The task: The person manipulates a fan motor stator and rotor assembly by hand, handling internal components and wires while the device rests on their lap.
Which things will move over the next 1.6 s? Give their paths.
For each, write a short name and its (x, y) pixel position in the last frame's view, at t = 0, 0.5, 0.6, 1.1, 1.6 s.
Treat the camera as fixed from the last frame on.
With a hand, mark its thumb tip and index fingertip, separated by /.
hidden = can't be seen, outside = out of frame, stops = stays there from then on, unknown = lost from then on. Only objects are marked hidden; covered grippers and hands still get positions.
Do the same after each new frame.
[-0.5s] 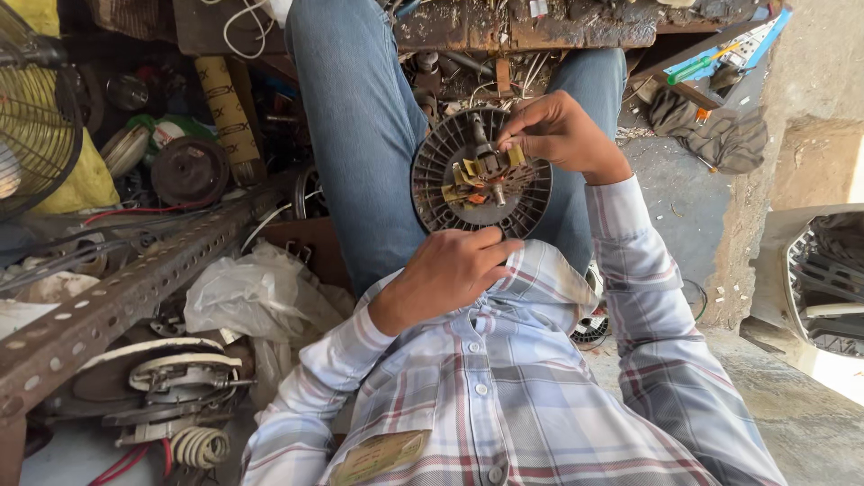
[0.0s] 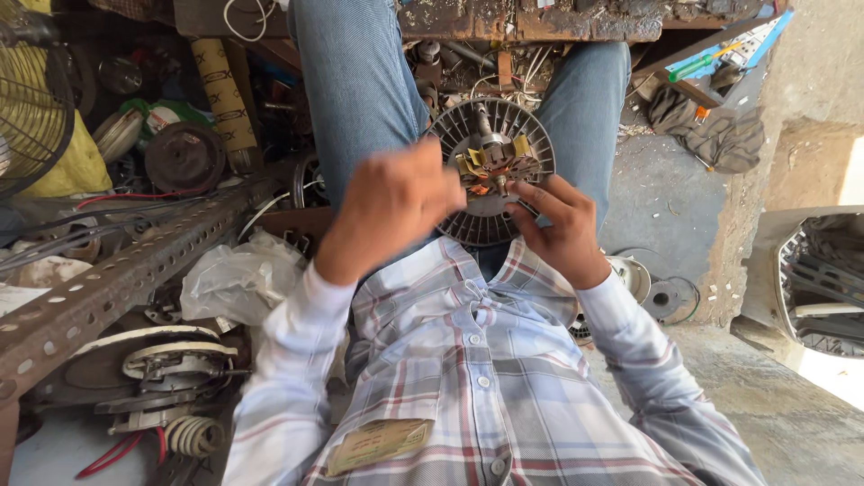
fan motor stator with metal shaft and yellow insulation: (494, 163) (490, 157) (487, 161) (476, 176) (484, 180)
thin copper wire strand: (467, 178) (470, 128) (469, 119) (460, 105) (459, 102)
left hand: (459, 201)/(439, 201) (465, 92)/(449, 92) (467, 79)/(447, 82) (458, 70)/(442, 83) (451, 77)/(438, 95)
right hand: (510, 205)/(510, 183) (493, 213)/(496, 184) (505, 201)/(521, 196) (519, 154)/(494, 166) (530, 166)/(505, 174)

